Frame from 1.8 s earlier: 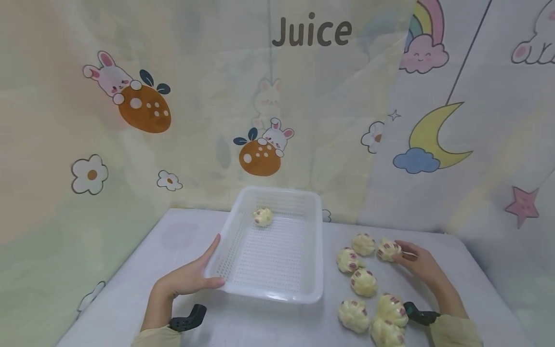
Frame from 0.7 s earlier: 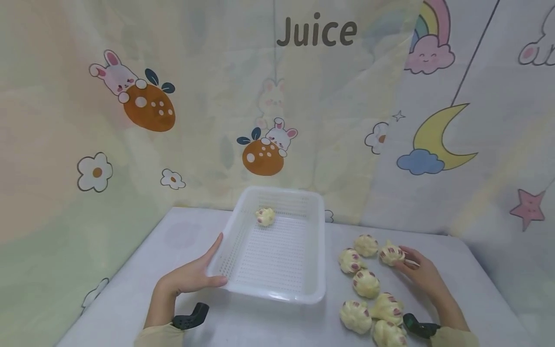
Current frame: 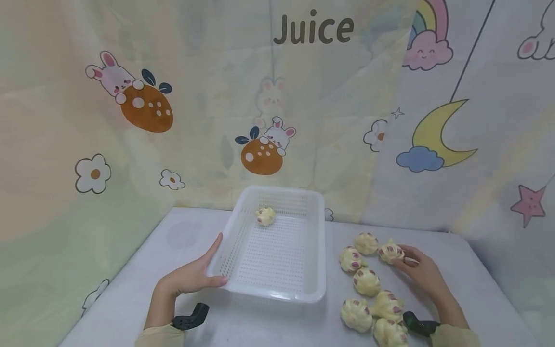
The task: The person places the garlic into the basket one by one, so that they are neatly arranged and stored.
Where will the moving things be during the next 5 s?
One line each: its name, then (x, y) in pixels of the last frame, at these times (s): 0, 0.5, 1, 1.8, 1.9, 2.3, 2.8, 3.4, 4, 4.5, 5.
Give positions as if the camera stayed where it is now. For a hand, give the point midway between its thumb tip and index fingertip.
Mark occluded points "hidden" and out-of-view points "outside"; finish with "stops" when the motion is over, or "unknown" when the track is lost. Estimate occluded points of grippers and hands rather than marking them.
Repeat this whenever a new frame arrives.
cream garlic bulb with purple spots: (391, 253) (391, 252) (390, 252) (394, 250) (395, 249) (396, 244) (398, 239) (399, 232) (394, 227) (387, 227) (376, 228)
right hand: (400, 254) (399, 254) (397, 255) (402, 251) (403, 250) (404, 245) (406, 240) (408, 232) (403, 228) (397, 227) (386, 229)

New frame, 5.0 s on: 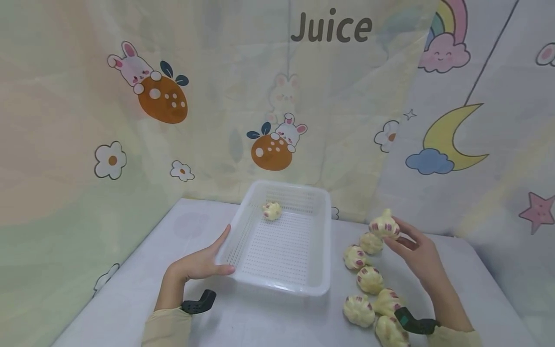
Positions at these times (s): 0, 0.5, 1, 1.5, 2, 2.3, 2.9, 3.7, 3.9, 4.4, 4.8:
cream garlic bulb with purple spots: (384, 227) (377, 228) (370, 230) (360, 232) (337, 218) (316, 197) (298, 195) (292, 208) (289, 209) (284, 213) (283, 217)
right hand: (393, 229) (386, 230) (380, 231) (367, 233) (345, 219) (323, 198) (304, 196) (297, 209) (294, 210) (288, 213) (286, 217)

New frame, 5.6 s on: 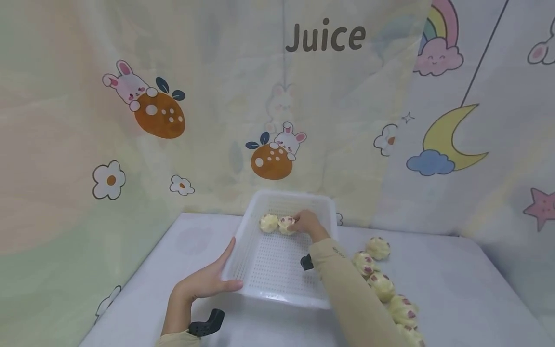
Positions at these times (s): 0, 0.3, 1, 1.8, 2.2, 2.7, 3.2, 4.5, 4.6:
right hand: (292, 228) (292, 228) (292, 226) (312, 209) (340, 211) (376, 224) (403, 235) (393, 242) (394, 243)

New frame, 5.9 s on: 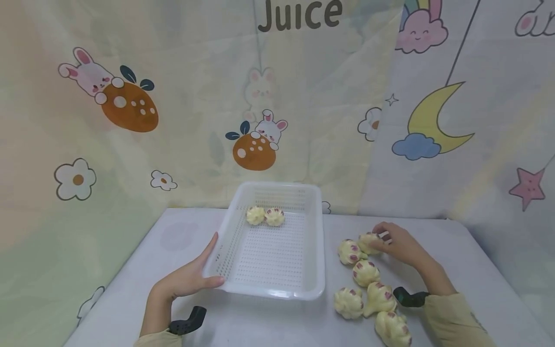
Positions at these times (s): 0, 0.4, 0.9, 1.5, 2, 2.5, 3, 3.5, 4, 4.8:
cream garlic bulb with purple spots: (370, 243) (372, 243) (372, 246) (373, 247) (373, 247) (374, 244) (375, 238) (375, 235) (372, 234) (361, 237)

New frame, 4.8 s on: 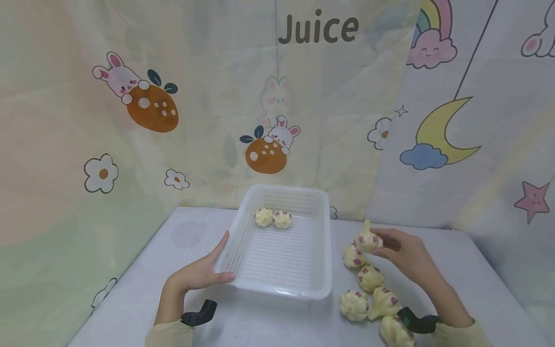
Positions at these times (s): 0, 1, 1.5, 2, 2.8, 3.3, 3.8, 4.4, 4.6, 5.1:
cream garlic bulb with purple spots: (369, 240) (347, 249) (342, 250) (336, 249) (325, 246) (316, 235) (304, 218) (280, 203) (277, 206) (270, 226)
right hand: (375, 244) (354, 252) (349, 253) (344, 252) (333, 248) (324, 235) (312, 217) (286, 203) (282, 206) (275, 225)

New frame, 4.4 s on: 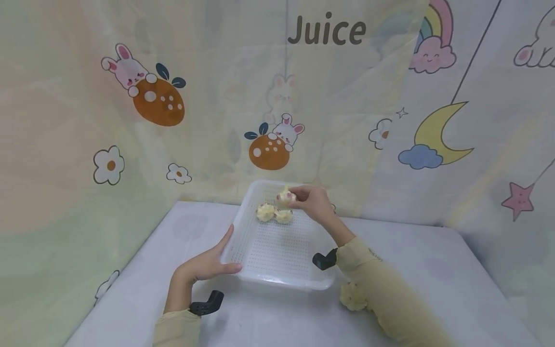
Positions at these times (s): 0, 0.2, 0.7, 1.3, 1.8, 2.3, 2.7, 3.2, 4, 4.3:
cream garlic bulb with purple spots: (286, 199) (282, 201) (274, 221) (270, 233) (266, 231) stops
right hand: (290, 199) (286, 202) (278, 220) (271, 232) (270, 230) (271, 229) (269, 229) (268, 228) (299, 208) (322, 212)

